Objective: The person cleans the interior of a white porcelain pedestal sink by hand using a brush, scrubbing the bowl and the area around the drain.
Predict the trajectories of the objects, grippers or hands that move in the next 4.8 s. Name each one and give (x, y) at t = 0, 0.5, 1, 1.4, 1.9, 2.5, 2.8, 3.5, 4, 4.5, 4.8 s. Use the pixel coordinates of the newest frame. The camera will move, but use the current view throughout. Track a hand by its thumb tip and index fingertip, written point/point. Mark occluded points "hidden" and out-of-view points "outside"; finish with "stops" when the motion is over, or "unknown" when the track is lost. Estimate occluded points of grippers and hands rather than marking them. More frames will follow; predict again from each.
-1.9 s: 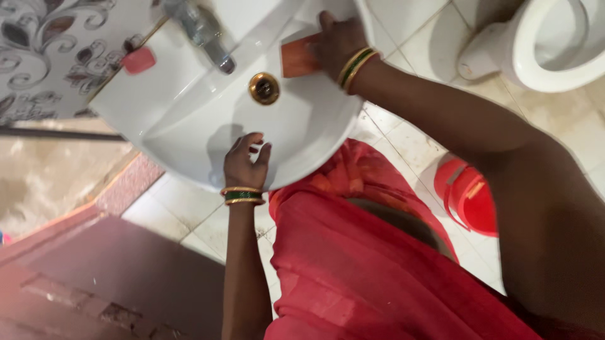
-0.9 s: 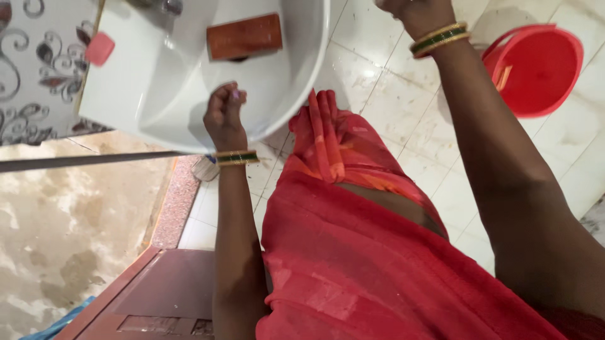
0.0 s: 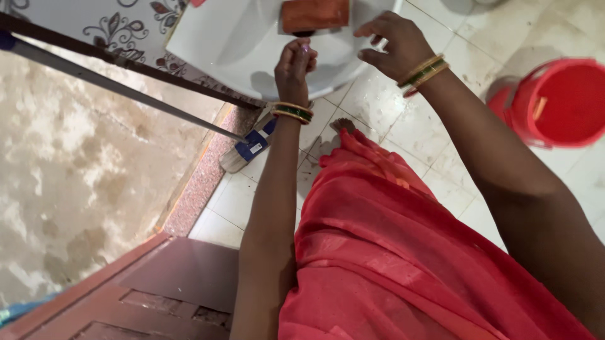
orange scrub brush: (315, 13) (308, 27) (352, 41) (305, 38) (312, 56) (346, 69) (330, 95) (334, 89) (390, 4) (430, 12) outside
left hand: (303, 47)/(308, 41) (259, 81)/(264, 68) (245, 86)/(253, 68) (247, 86)/(257, 67) (252, 85)/(263, 68) (271, 81)/(274, 68) (264, 92)/(267, 79) (306, 77)/(298, 66) (297, 62)/(296, 49) (304, 57)/(309, 44) (299, 55)/(308, 38)
right hand: (361, 55)/(361, 36) (320, 48)/(316, 17) (372, 54)/(350, 46) (321, 60)/(307, 35) (320, 71)/(312, 53) (336, 74)/(327, 69) (331, 98)/(321, 88) (332, 91)/(328, 83) (402, 15)/outside (439, 30)/(433, 3) outside

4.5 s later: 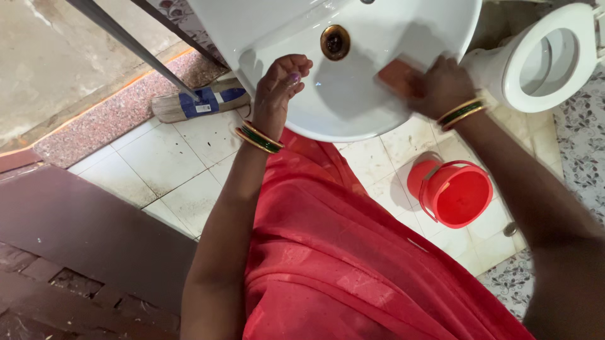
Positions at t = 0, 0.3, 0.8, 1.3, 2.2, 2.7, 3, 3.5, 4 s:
orange scrub brush: (409, 84) (441, 68) (412, 89) (376, 66) (345, 83) (340, 100) (285, 93) (302, 39) (301, 30)
left hand: (296, 74)/(303, 60) (293, 70)/(306, 55) (277, 70)/(293, 55) (269, 73)/(290, 53) (251, 75)/(282, 48) (216, 61)/(249, 36) (223, 68)/(252, 47) (298, 95)/(286, 47) (272, 70)/(276, 40)
right hand: (409, 102)/(412, 76) (439, 90)/(445, 65) (412, 111)/(416, 84) (372, 88)/(380, 60) (353, 108)/(354, 90) (353, 120)/(336, 89) (296, 103)/(283, 74) (295, 46)/(311, 30) (289, 33)/(312, 27)

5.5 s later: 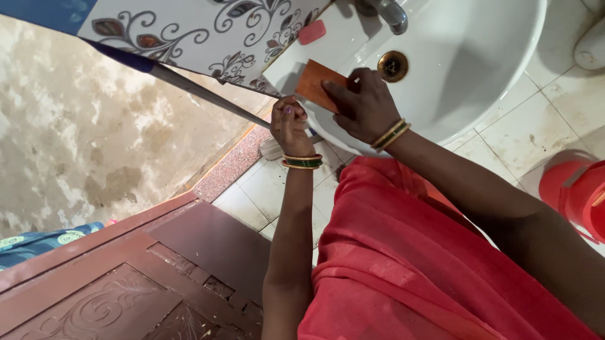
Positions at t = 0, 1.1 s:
orange scrub brush: (330, 90) (351, 128)
left hand: (289, 106)/(293, 99) (306, 121)/(303, 112)
right hand: (337, 117)/(327, 83) (366, 155)/(346, 125)

